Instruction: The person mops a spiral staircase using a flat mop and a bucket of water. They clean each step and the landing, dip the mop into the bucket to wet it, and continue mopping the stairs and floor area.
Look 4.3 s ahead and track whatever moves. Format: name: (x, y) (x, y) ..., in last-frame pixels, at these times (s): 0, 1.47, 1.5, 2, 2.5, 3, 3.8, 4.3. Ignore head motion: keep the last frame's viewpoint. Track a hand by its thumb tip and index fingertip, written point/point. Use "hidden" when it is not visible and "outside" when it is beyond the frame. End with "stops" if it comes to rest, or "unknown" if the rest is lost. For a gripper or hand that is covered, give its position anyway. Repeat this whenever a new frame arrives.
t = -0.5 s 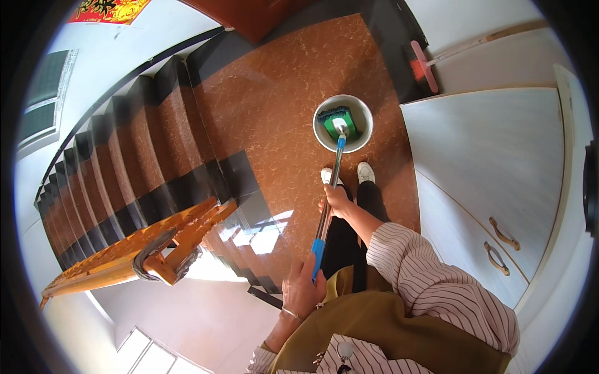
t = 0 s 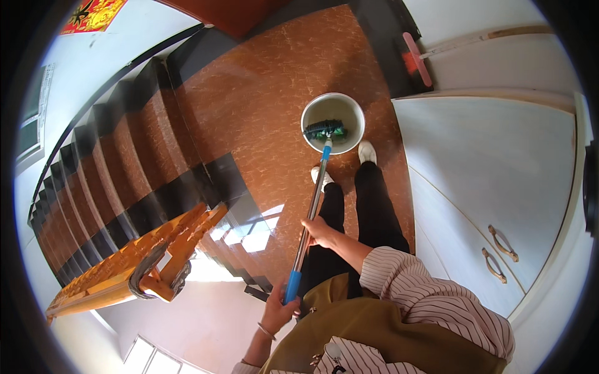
flat mop with green head and metal handle: (322, 173) (322, 180) (323, 183) (326, 187) (327, 189) (326, 186) (335, 187) (331, 178)
left hand: (298, 302)/(294, 283) (332, 217)/(326, 220) (331, 220)/(325, 223) (332, 226)/(325, 226) (333, 226)/(329, 228) (330, 226)/(328, 223) (340, 216)/(332, 217) (337, 200)/(332, 203)
right hand: (300, 220)/(302, 225) (312, 145)/(308, 137) (312, 144)/(308, 136) (324, 141)/(321, 133) (318, 130)/(316, 127) (312, 136)/(311, 128) (330, 129)/(333, 131) (322, 135)/(319, 131)

